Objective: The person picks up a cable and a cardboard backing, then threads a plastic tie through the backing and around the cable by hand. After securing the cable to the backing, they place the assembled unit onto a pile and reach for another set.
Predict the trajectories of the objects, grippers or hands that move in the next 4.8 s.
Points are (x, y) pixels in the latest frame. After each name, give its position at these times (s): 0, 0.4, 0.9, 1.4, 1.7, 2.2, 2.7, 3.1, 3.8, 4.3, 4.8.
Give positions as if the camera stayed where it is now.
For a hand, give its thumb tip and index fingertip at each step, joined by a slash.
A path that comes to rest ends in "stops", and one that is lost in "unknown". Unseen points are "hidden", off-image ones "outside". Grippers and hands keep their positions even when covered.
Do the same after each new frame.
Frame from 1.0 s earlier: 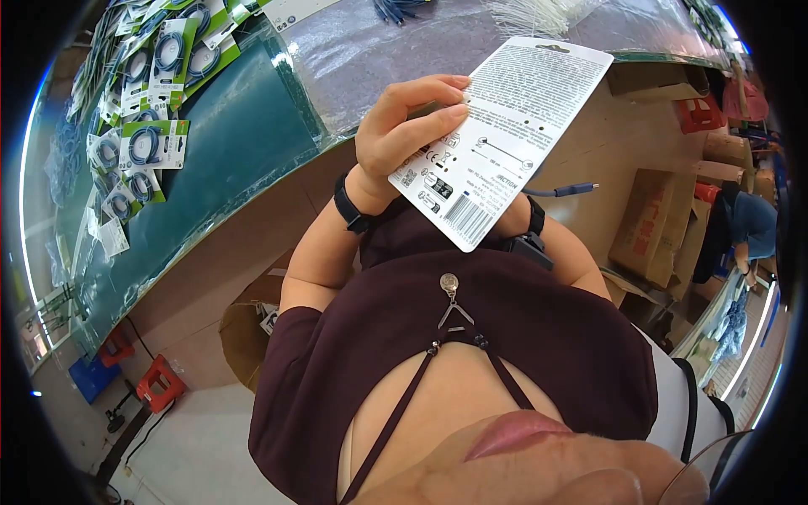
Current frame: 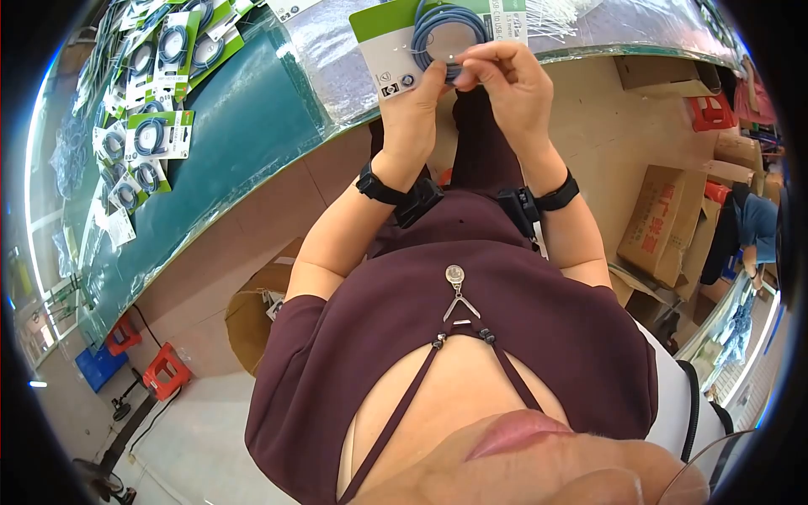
green and white cardboard backing card: (438, 40) (433, 40) (432, 41) (439, 41) (445, 43) (450, 43) (441, 44) (439, 44) (446, 48) (464, 80) (423, 53)
coiled blue USB cable: (449, 38) (443, 39) (445, 40) (452, 40) (455, 41) (458, 44) (453, 45) (452, 45) (458, 48) (444, 50) (427, 53)
white plastic tie: (452, 62) (454, 67) (447, 62) (446, 58) (448, 59) (451, 61) (447, 65) (456, 58) (457, 66) (444, 75) (431, 86)
left hand: (438, 64)/(429, 48) (434, 60)/(428, 44) (435, 60)/(425, 44) (441, 62)/(435, 56) (445, 61)/(440, 58) (449, 64)/(447, 64) (443, 65)/(442, 64) (444, 69)/(437, 64) (449, 76)/(438, 64) (456, 85)/(451, 70) (415, 76)/(415, 58)
right hand: (471, 62)/(477, 48) (466, 56)/(469, 53) (460, 60)/(464, 53) (460, 58)/(463, 52) (464, 59)/(467, 52) (467, 61)/(468, 54) (457, 74)/(455, 61) (471, 68)/(468, 56) (470, 67)/(469, 60) (484, 74)/(486, 69) (493, 57)/(489, 45)

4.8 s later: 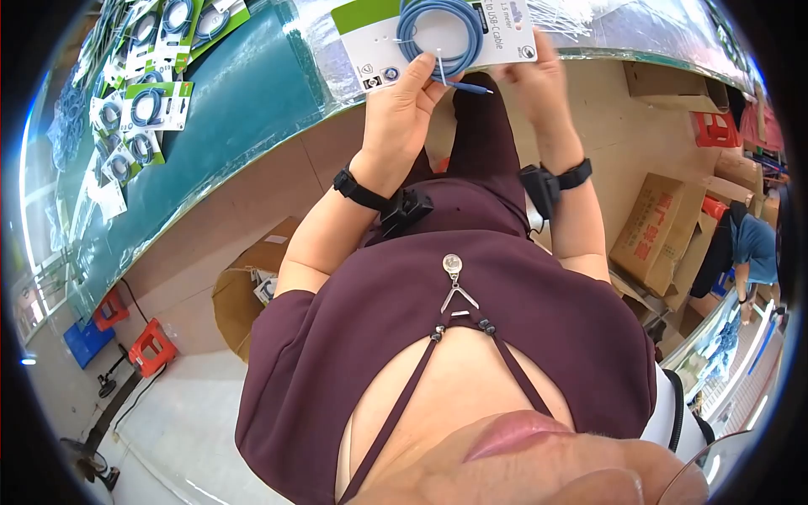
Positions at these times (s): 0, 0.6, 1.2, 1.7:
green and white cardboard backing card: (434, 35) (449, 43) (420, 41) (459, 78)
coiled blue USB cable: (439, 35) (453, 42) (416, 35) (464, 80)
white plastic tie: (441, 68) (452, 74) (420, 68) (450, 112)
left hand: (424, 57)/(426, 39) (436, 65)/(437, 47) (403, 58)/(400, 37) (440, 114)/(436, 86)
right hand: (506, 47)/(503, 35) (471, 52)/(473, 34) (501, 58)/(505, 40) (479, 129)/(476, 112)

